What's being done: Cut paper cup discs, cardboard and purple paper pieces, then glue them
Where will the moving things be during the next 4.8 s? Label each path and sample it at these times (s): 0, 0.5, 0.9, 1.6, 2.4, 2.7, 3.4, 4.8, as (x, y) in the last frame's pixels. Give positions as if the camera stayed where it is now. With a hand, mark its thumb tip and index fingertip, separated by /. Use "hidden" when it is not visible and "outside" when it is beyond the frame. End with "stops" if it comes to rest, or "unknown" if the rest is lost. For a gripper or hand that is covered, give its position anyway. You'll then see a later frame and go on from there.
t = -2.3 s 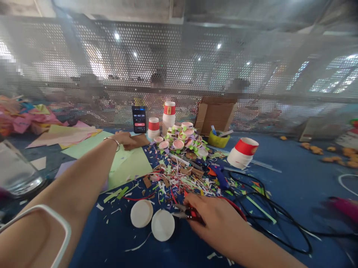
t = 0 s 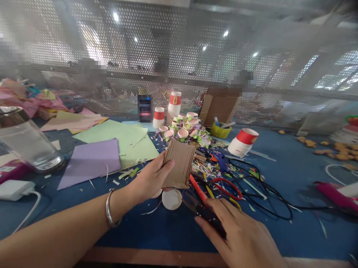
brown corrugated cardboard piece: (179, 164) (174, 156) (171, 151) (167, 148) (167, 144) (168, 145) (174, 148) (182, 155)
scissors with yellow and red handles: (223, 190) (220, 193) (223, 187) (213, 185) (199, 179) (200, 179) (203, 182) (207, 188)
left hand: (176, 162)/(177, 153) (172, 154)/(173, 146) (171, 156)/(168, 145) (171, 153)/(170, 145) (174, 153)/(173, 147) (174, 153)/(174, 148) (180, 158)/(181, 152) (187, 167)/(188, 161)
right hand: (204, 216)/(205, 207) (227, 195)/(218, 186) (227, 196)/(216, 177) (207, 187)/(199, 178) (183, 174)/(183, 177) (182, 174)/(188, 184) (185, 177)/(189, 187) (182, 185)/(200, 203)

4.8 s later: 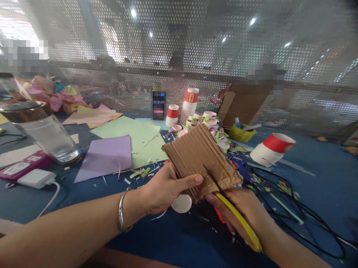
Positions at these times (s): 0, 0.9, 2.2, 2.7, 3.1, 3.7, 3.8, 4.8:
brown corrugated cardboard piece: (201, 162) (170, 141) (211, 186) (212, 190) (211, 191) (212, 202) (212, 203) (214, 213)
scissors with yellow and red handles: (229, 205) (238, 193) hidden (261, 194) stops
left hand: (208, 178)/(208, 170) (183, 147)/(179, 144) (215, 186)/(221, 183) (220, 194)/(231, 194) (215, 188)/(215, 184) (222, 198)/(222, 194) (221, 200)/(222, 198) (224, 210)/(227, 214)
right hand: (199, 196)/(219, 220) (218, 192)/(227, 200) (210, 199)/(194, 175) (213, 207)/(191, 189) (208, 202)/(192, 174) (216, 220)/(192, 198) (213, 218)/(192, 196) (209, 223)/(193, 207)

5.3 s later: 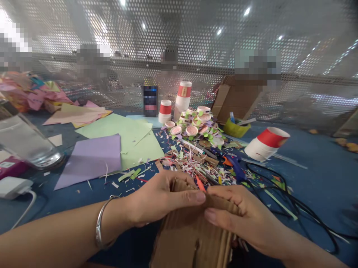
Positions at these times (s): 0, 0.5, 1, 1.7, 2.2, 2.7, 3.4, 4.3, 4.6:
brown corrugated cardboard piece: (195, 229) (196, 240) (194, 234) (201, 227) (196, 220) (217, 219) (232, 203) (208, 196) (205, 180)
torn-off corrugated cardboard strip: hidden hidden hidden hidden hidden (178, 223) (169, 182) (131, 159) (131, 159)
left hand: (212, 201)/(198, 208) (213, 199)/(204, 207) (212, 190)/(199, 195) (214, 199)/(214, 207) (208, 187)/(209, 198) (202, 181)/(198, 191) (187, 154)/(178, 161) (190, 176)/(191, 164) (187, 189)/(191, 161)
right hand: (205, 227)/(213, 226) (200, 215)/(218, 229) (199, 213)/(205, 212) (204, 222)/(202, 223) (196, 212)/(189, 205) (197, 211)/(201, 210) (213, 184)/(215, 195) (195, 181)/(197, 189) (194, 176)/(203, 193)

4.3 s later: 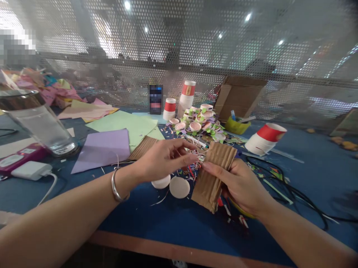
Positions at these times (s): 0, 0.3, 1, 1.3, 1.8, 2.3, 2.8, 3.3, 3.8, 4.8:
brown corrugated cardboard piece: (213, 176) (211, 162) (182, 141) (185, 139) (183, 140) (192, 165) (195, 171) (176, 154) stops
dark-handled snips: (218, 212) (218, 212) (218, 212) (218, 212) (218, 212) (218, 212) (218, 212) (218, 212) (218, 212) (207, 204)
left hand: (198, 158)/(197, 151) (195, 169)/(198, 147) (182, 146)/(177, 141) (183, 146)/(179, 143) (181, 143)/(179, 140) (194, 169)/(199, 166) (200, 162)/(198, 165) (181, 144)/(180, 144) (185, 146)/(183, 149) (187, 145)/(188, 146)
right hand: (202, 163)/(203, 172) (201, 158)/(209, 175) (222, 205)/(232, 216) (219, 211)/(225, 219) (219, 206)/(223, 213) (205, 162)/(202, 161) (200, 156)/(201, 164) (211, 157)/(217, 164) (218, 168)/(225, 176) (211, 211)/(217, 214)

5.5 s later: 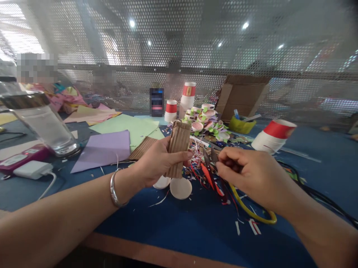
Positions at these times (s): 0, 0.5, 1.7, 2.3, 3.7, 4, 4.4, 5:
brown corrugated cardboard piece: (178, 149) (183, 152) (173, 138) (176, 137) (182, 145) (185, 145) (191, 148) (191, 152)
scissors with yellow and red handles: (243, 199) hidden hidden hidden (230, 145) (224, 154) (223, 161) (225, 164)
dark-handled snips: (217, 173) (208, 166) (206, 171) (205, 185) (205, 185) (205, 185) (205, 185) hidden
left hand: (198, 154)/(189, 147) (208, 158)/(195, 150) (177, 132)/(176, 131) (179, 136)/(178, 136) (188, 140)/(188, 144) (189, 142)/(191, 145) (194, 146)/(195, 151) (196, 150)/(199, 154)
right hand: (216, 166)/(225, 174) (205, 159)/(203, 162) (203, 160)/(210, 174) (223, 175)/(219, 175) (227, 150)/(221, 149) (219, 163)/(207, 155) (212, 168)/(204, 161) (211, 166)/(204, 164)

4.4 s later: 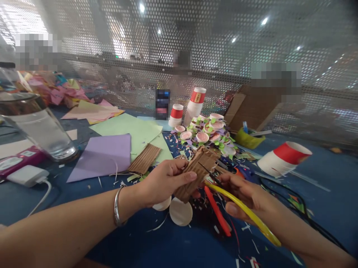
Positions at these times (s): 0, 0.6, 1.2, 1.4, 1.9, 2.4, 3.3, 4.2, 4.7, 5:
brown corrugated cardboard piece: (196, 173) (197, 180) (197, 180) (200, 181) (201, 188) (202, 197) (202, 206) (196, 202) stops
scissors with yellow and red handles: (232, 196) (234, 200) (235, 202) (235, 202) (236, 207) (238, 213) (241, 217) (239, 214) stops
left hand: (201, 174)/(200, 176) (203, 180)/(205, 184) (203, 181)/(204, 184) (205, 182)/(206, 186) (208, 189)/(207, 194) (211, 197)/(211, 204) (217, 204)/(221, 215) (214, 199)/(213, 199) (216, 200)/(213, 200) (216, 205)/(213, 204)
right hand: (219, 201)/(208, 185) (218, 199)/(208, 190) (220, 200)/(213, 197) (219, 200)/(212, 196) (218, 205)/(224, 213) (216, 215)/(219, 220) (214, 214)/(222, 226) (209, 209)/(218, 220) (210, 209)/(214, 217) (213, 211)/(224, 225)

